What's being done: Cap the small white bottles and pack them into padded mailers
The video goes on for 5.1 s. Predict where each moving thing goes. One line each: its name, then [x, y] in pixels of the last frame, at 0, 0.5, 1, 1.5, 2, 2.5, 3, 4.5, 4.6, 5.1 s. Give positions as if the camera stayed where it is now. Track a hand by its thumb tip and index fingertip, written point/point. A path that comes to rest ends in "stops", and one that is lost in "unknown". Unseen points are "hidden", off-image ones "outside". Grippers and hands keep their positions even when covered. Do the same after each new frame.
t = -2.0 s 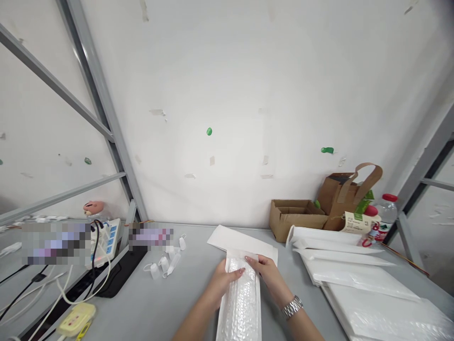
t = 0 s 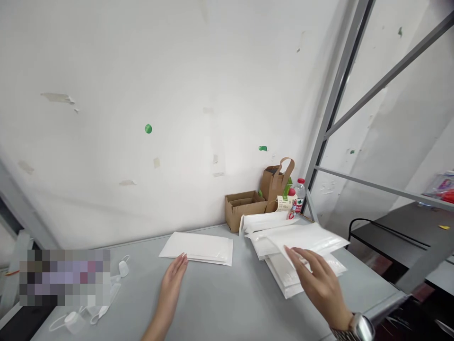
white padded mailer: [306, 242] [283, 245] stops
white padded mailer: [198, 246] [198, 246] [198, 246] [195, 247] [193, 276] [197, 300] [198, 304] [198, 314] [199, 311] [202, 311]
small white bottle: [74, 322] [74, 322] [74, 322] [74, 322] [74, 322] [74, 322] [72, 322] [176, 262] stops
left hand: [185, 260]/[184, 254] [184, 260]/[184, 255] [182, 257]/[180, 254] [179, 257]/[176, 254] [170, 253]/[168, 248] [106, 312]/[96, 305] [79, 321]/[71, 315] [181, 261]/[178, 261] stops
right hand: [303, 266]/[287, 252] [269, 259]/[269, 242] [217, 251]/[219, 231] [208, 255]/[207, 246] [209, 260]/[218, 275] [197, 274]/[212, 279] [198, 279]/[206, 283] [195, 299]/[187, 283] [195, 299]/[187, 282] [196, 291]/[190, 280]

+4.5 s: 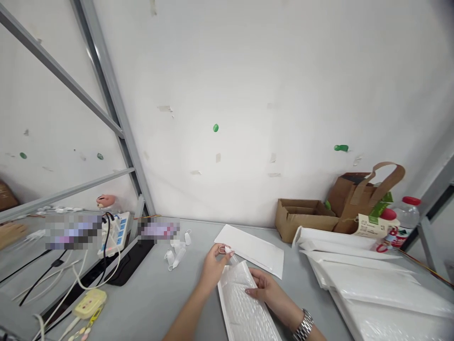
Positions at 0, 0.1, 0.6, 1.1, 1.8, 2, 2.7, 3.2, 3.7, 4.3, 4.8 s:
white padded mailer: [246, 308] [247, 305] [249, 307] [250, 307] [241, 312] [233, 313] [248, 315] [243, 311] [243, 306] stops
small white bottle: [228, 250] [228, 250] [229, 251] [233, 254] [226, 255] [226, 254] [239, 267] hidden hidden hidden hidden
left hand: [232, 250]/[228, 249] [232, 251]/[229, 249] [234, 252]/[231, 251] [237, 256]/[234, 256] [230, 257]/[229, 253] [231, 259]/[229, 247] [240, 270]/[243, 259] [236, 269]/[236, 264] [137, 268]/[129, 255] [134, 269]/[121, 252] [143, 262]/[136, 246]
right hand: [245, 292]/[236, 273] [245, 292]/[236, 272] [245, 285]/[238, 271] [245, 285]/[238, 270] [241, 279]/[242, 272] [238, 287]/[242, 279] [247, 282]/[249, 284] [250, 275]/[252, 280] [247, 277]/[251, 282] stops

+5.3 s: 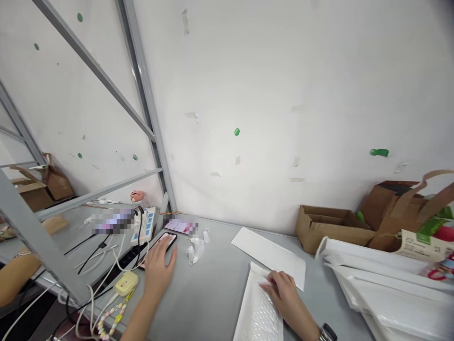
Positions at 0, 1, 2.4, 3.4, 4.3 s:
small white bottle: [191, 253] [253, 257] hidden hidden hidden
small white bottle: [199, 249] [199, 249] [199, 249] [194, 242] [252, 267]
left hand: [174, 247]/[173, 236] [257, 262]/[255, 251] [259, 279]/[262, 282] [198, 237]/[192, 230] [257, 266]/[256, 259]
right hand: [264, 283]/[268, 287] [261, 288]/[259, 294] [260, 289]/[260, 290] [263, 285]/[263, 289] [259, 288]/[259, 293]

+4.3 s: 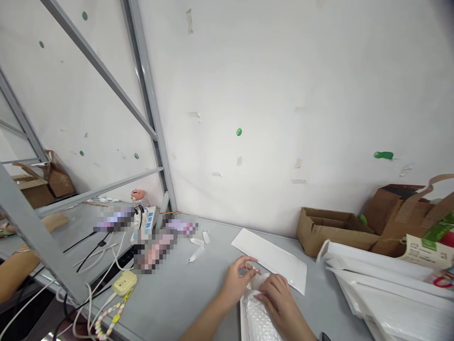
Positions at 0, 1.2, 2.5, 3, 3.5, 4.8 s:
white padded mailer: [260, 317] [263, 318] [255, 312] [250, 317] [249, 317] [254, 321]
left hand: [258, 269]/[256, 262] [257, 269]/[263, 274] [266, 298]/[264, 287] [257, 299]/[251, 289] [163, 253]/[156, 245] [230, 340]/[236, 308]
right hand: [259, 292]/[259, 297] [265, 286]/[264, 290] [287, 267]/[272, 258] [274, 283]/[264, 272] [270, 282]/[262, 273] [277, 286]/[270, 264]

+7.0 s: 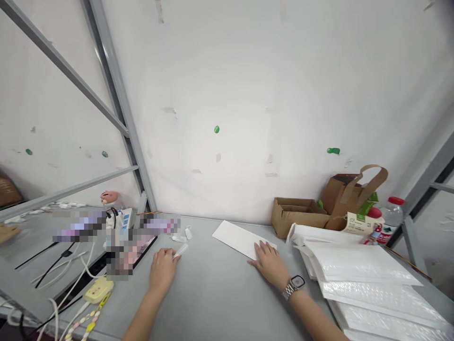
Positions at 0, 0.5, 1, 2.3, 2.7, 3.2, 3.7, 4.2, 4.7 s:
white padded mailer: [244, 242] [236, 247] [239, 252] [252, 280] [249, 283] [240, 282] [238, 283] [239, 285] [241, 289]
small white bottle: [182, 250] [223, 258] [272, 239] [272, 241] [268, 242] [261, 248] hidden hidden hidden
left hand: [177, 254]/[176, 254] [223, 257]/[224, 258] [246, 277]/[243, 240] [242, 250]/[242, 251] [254, 269]/[251, 262] [251, 258]/[252, 257] [247, 250]/[251, 259] [211, 232]/[208, 229] [181, 238]/[171, 236]
right hand: [253, 259]/[254, 245] [242, 262]/[233, 248] [266, 242]/[265, 241] [273, 240]/[275, 238] [266, 243]/[271, 234] [259, 250]/[259, 244] [260, 247]/[259, 251] [249, 258]/[254, 267] [245, 268]/[248, 272]

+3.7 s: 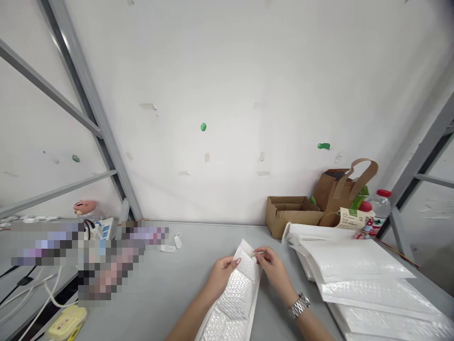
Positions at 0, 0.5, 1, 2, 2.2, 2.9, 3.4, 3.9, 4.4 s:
small white bottle: [168, 248] [168, 248] [166, 248] [234, 263] [236, 269] hidden hidden hidden hidden
small white bottle: [177, 242] [177, 242] [177, 242] [177, 242] [177, 242] [177, 242] [179, 241] [220, 251] [231, 257]
left hand: [241, 257]/[246, 266] [202, 239]/[199, 236] [169, 248]/[158, 247] [241, 270]/[239, 254] [239, 265]/[243, 261] [198, 240]/[199, 237] [179, 244]/[178, 240] [218, 249]/[216, 230] [237, 263]/[233, 248]
right hand: [255, 252]/[254, 255] [244, 265]/[250, 274] [240, 276]/[243, 280] [237, 281]/[238, 280] [238, 278]/[241, 279] [240, 274]/[244, 281] [239, 276]/[242, 284] [236, 278]/[241, 285] [235, 280]/[241, 287]

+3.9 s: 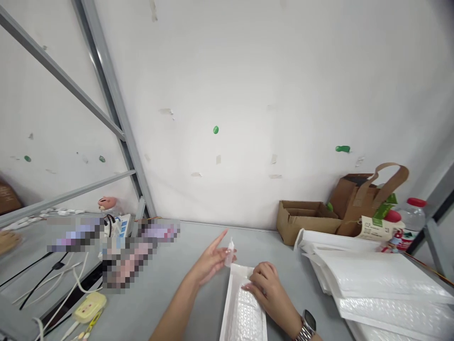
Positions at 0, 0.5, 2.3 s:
white padded mailer: [244, 309] [245, 311] [256, 274]
small white bottle: [230, 253] [242, 260] hidden
left hand: [228, 251]/[226, 231] [247, 266]/[243, 251] [239, 250]/[245, 253]
right hand: [246, 282]/[251, 290] [245, 284]/[251, 292] [247, 264]/[252, 245]

